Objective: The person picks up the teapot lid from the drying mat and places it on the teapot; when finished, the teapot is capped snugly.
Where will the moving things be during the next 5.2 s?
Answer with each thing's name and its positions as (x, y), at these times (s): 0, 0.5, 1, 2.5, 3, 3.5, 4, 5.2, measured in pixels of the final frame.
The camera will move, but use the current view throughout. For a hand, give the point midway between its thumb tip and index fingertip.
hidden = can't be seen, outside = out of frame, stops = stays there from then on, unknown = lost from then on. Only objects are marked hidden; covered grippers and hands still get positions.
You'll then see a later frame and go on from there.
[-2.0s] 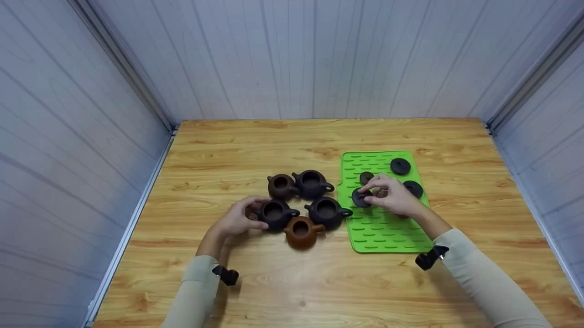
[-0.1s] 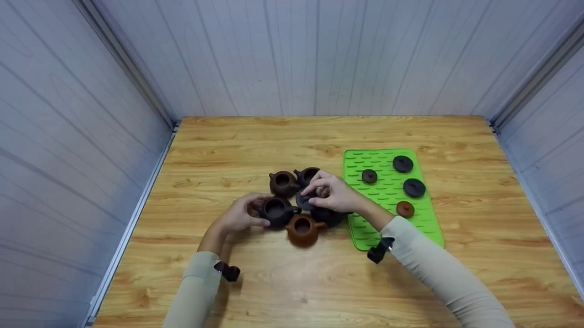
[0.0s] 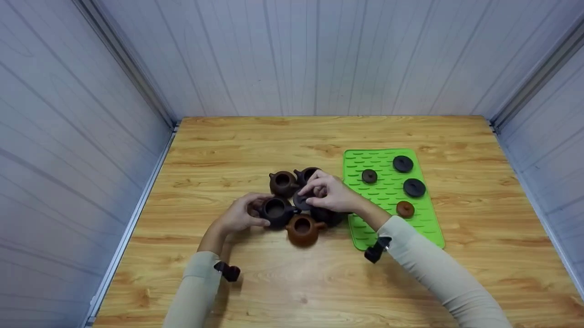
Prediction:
black teapot lid: (303, 200) (289, 200) (280, 198) (274, 209) stops
left hand: (269, 208) (269, 208) (268, 208) (268, 207) (269, 207) (267, 204) (263, 184) (279, 179)
right hand: (301, 198) (286, 197) (276, 194) (271, 205) (271, 205) (275, 205) (280, 208) (297, 204)

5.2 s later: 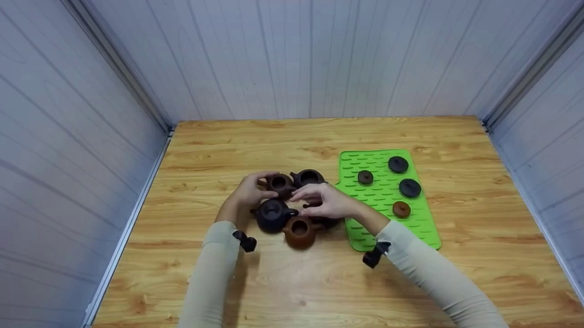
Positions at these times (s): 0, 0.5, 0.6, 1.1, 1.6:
right hand: (294, 206) (308, 198) (312, 196) (335, 184) (354, 174)

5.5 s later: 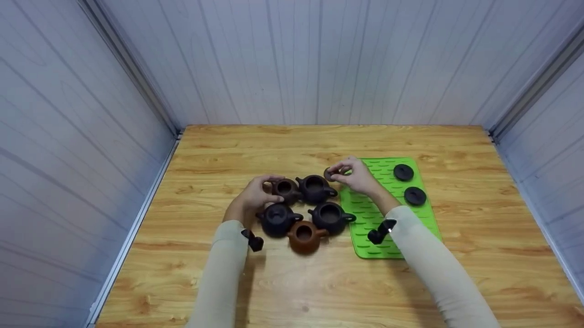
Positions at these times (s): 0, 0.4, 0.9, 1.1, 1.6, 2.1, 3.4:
small dark brown teapot lid: (330, 174) (316, 177) (299, 180) (294, 181) (288, 179) (284, 184) (283, 188)
right hand: (327, 173) (312, 175) (294, 178) (289, 179) (283, 177) (281, 182) (279, 184)

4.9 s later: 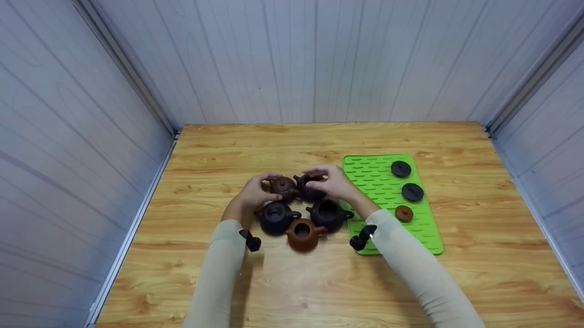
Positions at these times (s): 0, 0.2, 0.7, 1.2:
left hand: (279, 185) (280, 184) (291, 175) (305, 173)
right hand: (302, 176) (310, 173) (329, 170) (348, 167)

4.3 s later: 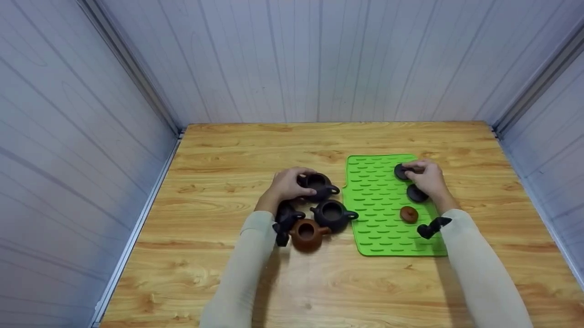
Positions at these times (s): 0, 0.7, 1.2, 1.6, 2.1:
black teapot lid: (403, 171) (404, 173) (402, 173) (395, 175) (389, 171)
right hand: (401, 167) (399, 167) (398, 167) (391, 170) (385, 167)

